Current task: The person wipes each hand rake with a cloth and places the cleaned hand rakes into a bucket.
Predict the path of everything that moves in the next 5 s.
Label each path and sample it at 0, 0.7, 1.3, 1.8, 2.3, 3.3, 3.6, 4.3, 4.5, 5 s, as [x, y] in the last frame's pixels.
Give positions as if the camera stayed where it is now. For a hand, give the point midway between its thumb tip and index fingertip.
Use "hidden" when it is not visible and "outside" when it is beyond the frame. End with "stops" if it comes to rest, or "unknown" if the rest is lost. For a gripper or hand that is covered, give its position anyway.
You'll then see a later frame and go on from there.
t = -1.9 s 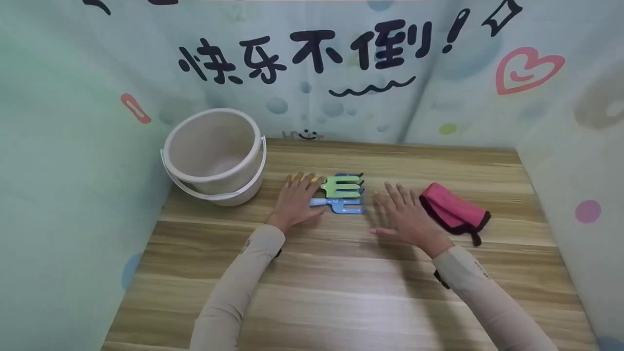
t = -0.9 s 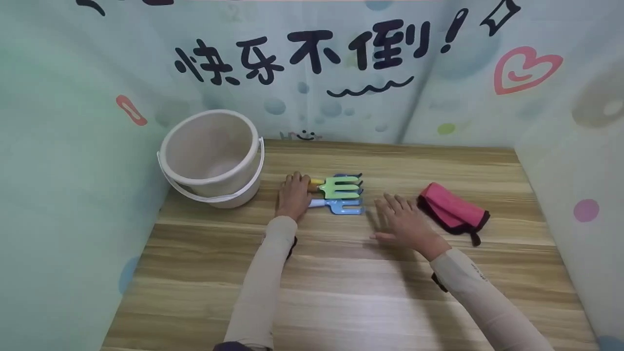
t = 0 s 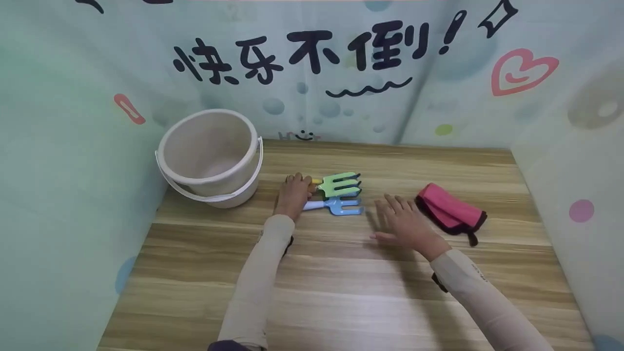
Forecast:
green hand rake: [326, 186] [325, 184] [331, 187] [335, 195] [336, 199] [336, 198] [343, 197] [352, 196] stops
pink cloth with black trim: [451, 209] [451, 209] [452, 208] [450, 208] [451, 210] [447, 208] [425, 207] [376, 217] [371, 217] [377, 216]
left hand: [309, 181] [309, 179] [319, 188] [326, 194] [327, 197] [329, 198] [336, 198] [347, 199] stops
right hand: [373, 211] [380, 207] [416, 197] [433, 200] [439, 198] [435, 190] [413, 190] [367, 203] [362, 202] [369, 200]

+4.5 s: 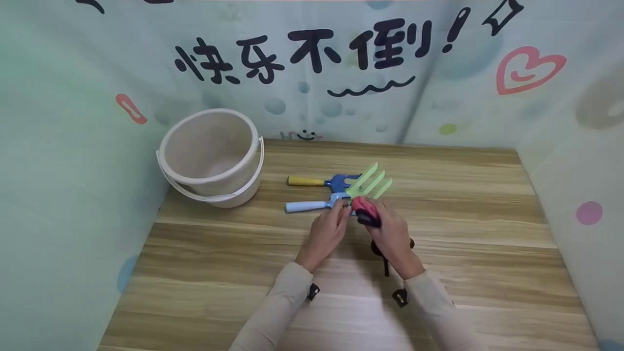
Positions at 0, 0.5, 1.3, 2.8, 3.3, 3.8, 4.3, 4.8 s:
pink cloth with black trim: [372, 218] [378, 217] [400, 207] [377, 219] [384, 219] [406, 206] [408, 206] [374, 220]
right hand: [363, 202] [370, 200] [390, 190] [366, 201] [375, 201] [398, 189] [398, 191] [362, 203]

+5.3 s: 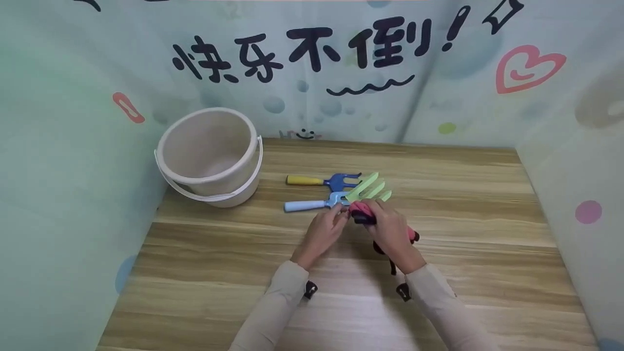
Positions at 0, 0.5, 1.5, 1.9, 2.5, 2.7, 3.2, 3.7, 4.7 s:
pink cloth with black trim: [372, 218] [375, 215] [407, 199] [381, 214] [372, 217] [373, 217] [391, 210] [401, 207] [368, 209]
right hand: [358, 202] [362, 199] [395, 184] [372, 199] [361, 203] [364, 202] [379, 196] [390, 193] [359, 194]

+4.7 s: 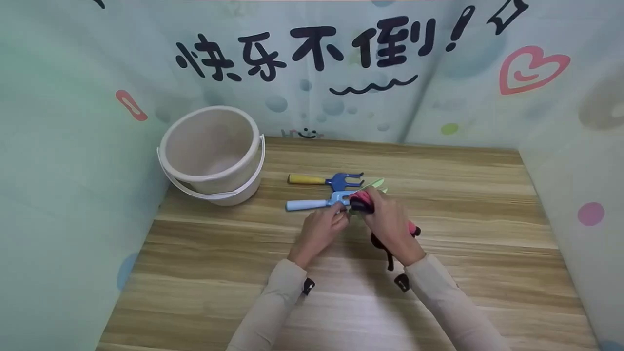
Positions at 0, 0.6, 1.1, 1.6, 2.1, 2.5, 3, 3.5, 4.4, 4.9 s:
pink cloth with black trim: [371, 209] [386, 200] [402, 195] [368, 209] [378, 205] [394, 198] [395, 202] [365, 215] [371, 213] [388, 206]
right hand: [361, 193] [374, 186] [390, 181] [362, 196] [370, 191] [384, 183] [392, 184] [361, 198] [369, 193] [388, 187]

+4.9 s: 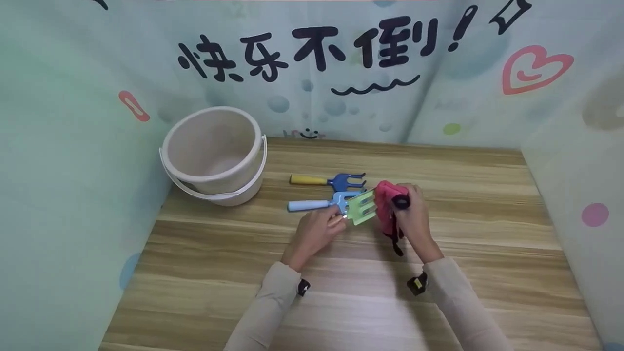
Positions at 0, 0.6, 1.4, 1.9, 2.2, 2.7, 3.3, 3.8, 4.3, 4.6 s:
green hand rake: [353, 212] [352, 209] [353, 210] [355, 213] [354, 212] [349, 208] [350, 199] [353, 201] [351, 204] [351, 207]
pink cloth with black trim: [390, 207] [375, 212] [367, 217] [371, 216] [382, 211] [398, 200] [370, 229] [365, 231] [378, 219] [390, 209]
right hand: [391, 187] [375, 194] [366, 199] [373, 202] [383, 196] [401, 180] [371, 198] [367, 199] [384, 190] [393, 185]

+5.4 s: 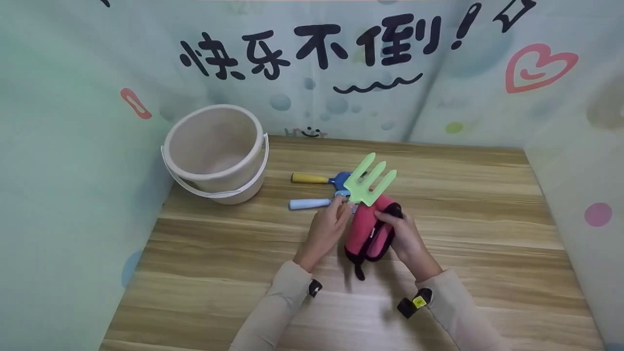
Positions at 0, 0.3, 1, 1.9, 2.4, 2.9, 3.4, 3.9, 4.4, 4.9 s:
green hand rake: [356, 195] [356, 195] [354, 200] [362, 204] [366, 208] [363, 210] [361, 217] [365, 209] stops
pink cloth with black trim: [371, 229] [367, 232] [380, 221] [381, 230] [374, 235] [378, 230] [401, 211] [378, 235] [375, 236] [390, 221]
left hand: [350, 198] [349, 199] [346, 206] [354, 208] [359, 209] [358, 209] [350, 220] [356, 211] [359, 213] [357, 218]
right hand: [373, 202] [371, 203] [385, 195] [384, 198] [379, 206] [386, 201] [407, 188] [381, 206] [382, 206] [400, 198]

